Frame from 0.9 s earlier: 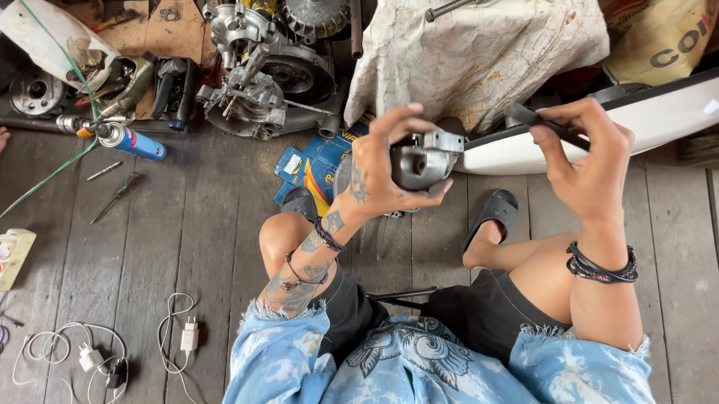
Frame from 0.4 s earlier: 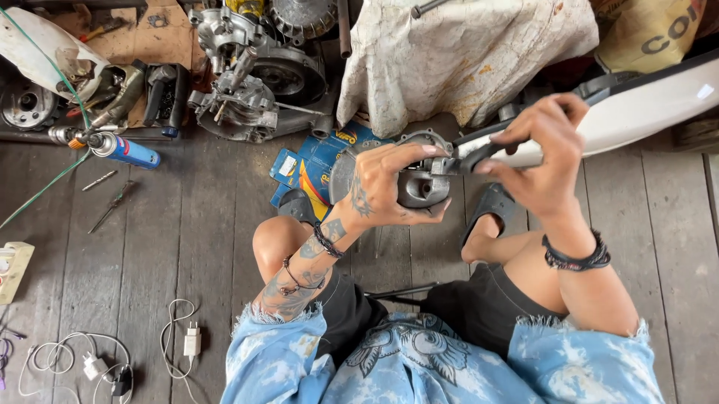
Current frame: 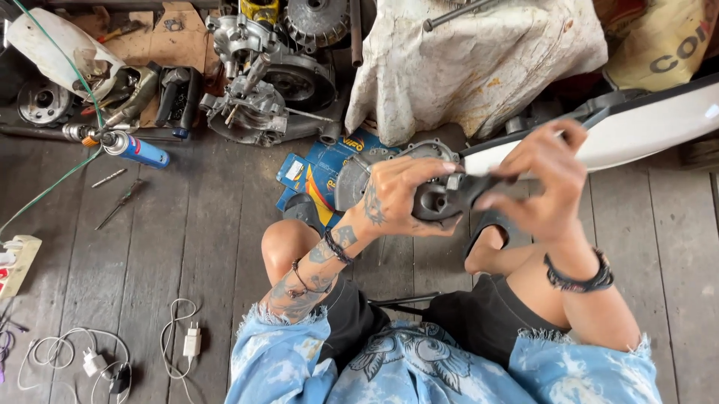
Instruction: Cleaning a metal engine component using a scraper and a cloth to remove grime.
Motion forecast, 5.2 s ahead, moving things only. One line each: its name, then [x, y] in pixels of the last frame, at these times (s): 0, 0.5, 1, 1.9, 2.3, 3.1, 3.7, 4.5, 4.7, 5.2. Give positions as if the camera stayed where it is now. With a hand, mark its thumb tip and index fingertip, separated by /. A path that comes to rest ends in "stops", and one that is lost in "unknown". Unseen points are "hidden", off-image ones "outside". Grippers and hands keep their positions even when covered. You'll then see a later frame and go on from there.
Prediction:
domed silver metal engine part: [438, 196] [425, 164] [418, 146] [371, 126] [384, 127] [378, 127] [385, 128] [401, 136] [399, 136] [409, 149]
dark-handled wire brush: [522, 159] [532, 147] [499, 138] [442, 121] [473, 123] [464, 131] [494, 115] [495, 128] [482, 138] [490, 140]
left hand: [465, 210]/[449, 166] [447, 175]/[433, 121] [397, 107]/[404, 127] [334, 96]/[378, 81] [371, 103]/[380, 88] [364, 110]/[374, 97] [378, 122]/[383, 112] [417, 146]/[404, 106] [417, 144]/[404, 104] [440, 162]/[419, 116]
right hand: [476, 210]/[500, 177] [557, 160]/[513, 133] [398, 177]/[422, 122] [452, 132]/[420, 107] [418, 158]/[439, 126] [400, 181]/[425, 145] [423, 170]/[451, 134] [423, 180]/[449, 145] [407, 192]/[437, 158] [444, 138]/[462, 133]

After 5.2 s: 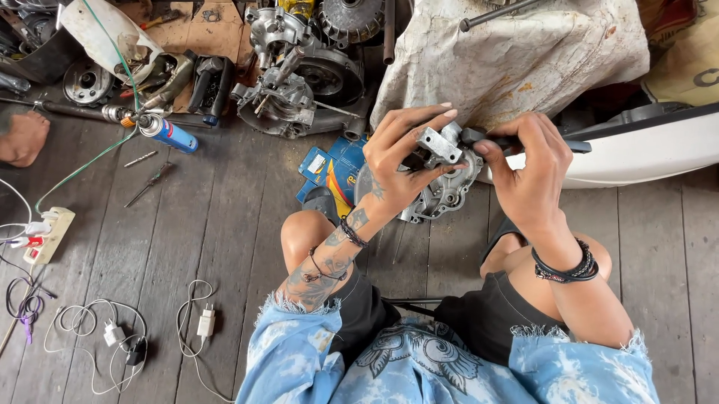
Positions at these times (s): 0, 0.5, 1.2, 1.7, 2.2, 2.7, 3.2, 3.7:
domed silver metal engine part: [442, 146] [434, 144] [442, 160] [428, 144] [432, 147] [431, 146] [416, 132] [429, 135]
dark-handled wire brush: [522, 144] [534, 126] [504, 138] [507, 130] [519, 134] [517, 149] [484, 160] [489, 165]
left hand: [471, 161]/[455, 114] [460, 163]/[446, 115] [468, 171]/[461, 130] [457, 163]/[439, 116] [459, 169]/[448, 123] [459, 163]/[445, 116] [391, 107]/[400, 115] [422, 103]/[414, 109]
right hand: [476, 139]/[494, 136] [504, 163]/[495, 131] [455, 151]/[465, 152] [508, 143]/[488, 109] [478, 145]/[495, 140] [473, 156]/[484, 147] [440, 170]/[457, 159] [443, 184]/[460, 169]

